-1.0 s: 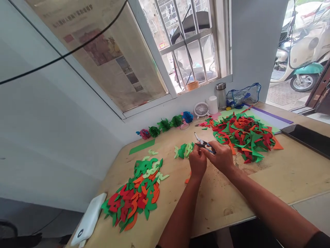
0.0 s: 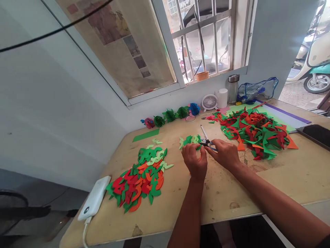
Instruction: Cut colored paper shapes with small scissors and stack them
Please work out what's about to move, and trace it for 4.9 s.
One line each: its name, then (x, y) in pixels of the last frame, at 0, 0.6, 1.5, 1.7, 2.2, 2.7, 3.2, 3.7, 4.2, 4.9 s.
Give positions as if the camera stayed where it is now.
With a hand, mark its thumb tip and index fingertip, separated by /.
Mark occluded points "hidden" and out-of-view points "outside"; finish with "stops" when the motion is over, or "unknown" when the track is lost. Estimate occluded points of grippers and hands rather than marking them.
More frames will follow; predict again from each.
small thread-snip scissors: (208, 145) (207, 149) (206, 149) (206, 148) (212, 144) (214, 145) (214, 150) (214, 150) (214, 150) hidden
left hand: (202, 147)/(201, 147) (200, 147)/(200, 147) (198, 148)/(199, 148) (197, 148)/(199, 149) (193, 147)/(196, 148) (195, 146)/(197, 148) (199, 146)/(200, 147) (204, 149)/(204, 147) (192, 147)/(191, 147) (201, 163)/(196, 166)
right hand: (206, 147)/(212, 147) (204, 149)/(210, 150) (204, 150)/(209, 150) (203, 150)/(210, 150) (211, 147)/(215, 145) (215, 147)/(218, 147) (207, 148)/(204, 147) (206, 148)/(205, 151) (211, 145)/(209, 148) (210, 147)/(209, 149)

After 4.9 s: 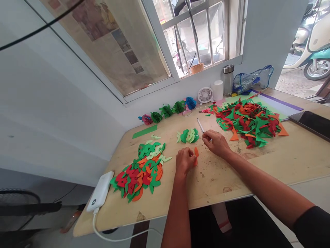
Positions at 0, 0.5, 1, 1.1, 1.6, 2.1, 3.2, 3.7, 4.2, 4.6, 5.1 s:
orange paper cutout: (196, 155) (199, 148) (197, 146) (196, 146) (187, 142) (191, 147) (193, 148) (194, 146) (197, 151) (195, 148) (195, 148)
left hand: (196, 155)/(192, 157) (203, 145)/(198, 142) (201, 138)/(200, 140) (202, 139)/(200, 140) (196, 138)/(194, 140) (198, 140)/(198, 141) (199, 142)/(201, 142) stops
right hand: (204, 139)/(204, 141) (203, 139)/(202, 134) (202, 140)/(201, 133) (201, 140)/(201, 133) (202, 136)/(203, 135) (200, 140)/(202, 143) (202, 141)/(204, 144) (202, 142)/(203, 144) stops

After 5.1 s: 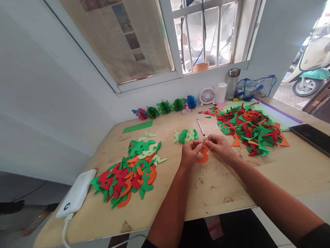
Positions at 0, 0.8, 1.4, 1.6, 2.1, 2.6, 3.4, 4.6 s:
small thread-snip scissors: hidden (211, 141) (211, 141) (209, 139) (208, 143) (206, 146) (207, 147) (206, 149)
orange paper cutout: (204, 153) (202, 148) (197, 145) (194, 142) (197, 144) (198, 143) (200, 142) (199, 140)
left hand: (204, 144)/(203, 146) (203, 145)/(203, 147) (197, 143)/(195, 140) (192, 143)/(195, 142) (199, 140)/(200, 141) (199, 141)/(201, 144) stops
right hand: (204, 141)/(207, 145) (216, 137)/(215, 139) (215, 140)/(213, 139) (214, 139)/(212, 139) (206, 140)/(206, 141) (207, 139)/(206, 138) (208, 142)/(205, 140) (205, 141)/(202, 140)

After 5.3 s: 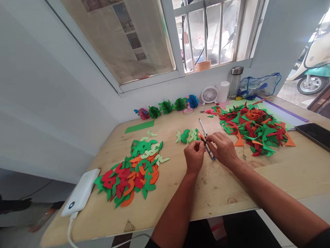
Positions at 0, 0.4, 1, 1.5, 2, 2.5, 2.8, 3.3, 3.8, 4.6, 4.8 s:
orange paper cutout: (202, 140) (202, 140) (202, 139) (201, 139) (207, 138) (204, 141) (205, 142) (207, 144) (202, 142) stops
left hand: (204, 142)/(205, 146) (204, 143)/(205, 146) (204, 144)/(206, 146) (204, 143)/(206, 146) (211, 141)/(212, 144) (206, 142)/(201, 135) (208, 142)/(201, 136) (208, 142)/(208, 145) (202, 141)/(203, 144) stops
right hand: (208, 141)/(206, 142) (207, 140)/(207, 143) (208, 140)/(209, 143) (209, 141)/(208, 142) (217, 133)/(214, 133) (215, 133)/(213, 135) (211, 136)/(208, 139) (208, 136)/(209, 142) (209, 138)/(210, 142) (207, 140)/(208, 144) (206, 141)/(207, 145)

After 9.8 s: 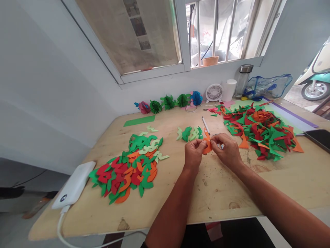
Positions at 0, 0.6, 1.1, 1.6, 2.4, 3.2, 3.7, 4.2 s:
small thread-snip scissors: (221, 147) (221, 147) (221, 147) (221, 147) (221, 147) (226, 148) (229, 149) (225, 148)
left hand: (208, 140)/(208, 147) (206, 140)/(207, 146) (205, 140)/(206, 145) (206, 139)/(206, 144) (205, 139)/(203, 143) (211, 147)/(213, 147) (209, 145)/(209, 145) (204, 140)/(205, 140)
right hand: (213, 141)/(212, 145) (211, 141)/(209, 145) (209, 144)/(208, 147) (214, 138)/(212, 143) (223, 133)/(221, 137) (220, 143)/(219, 138) (222, 144)/(219, 138) (215, 142)/(211, 138)

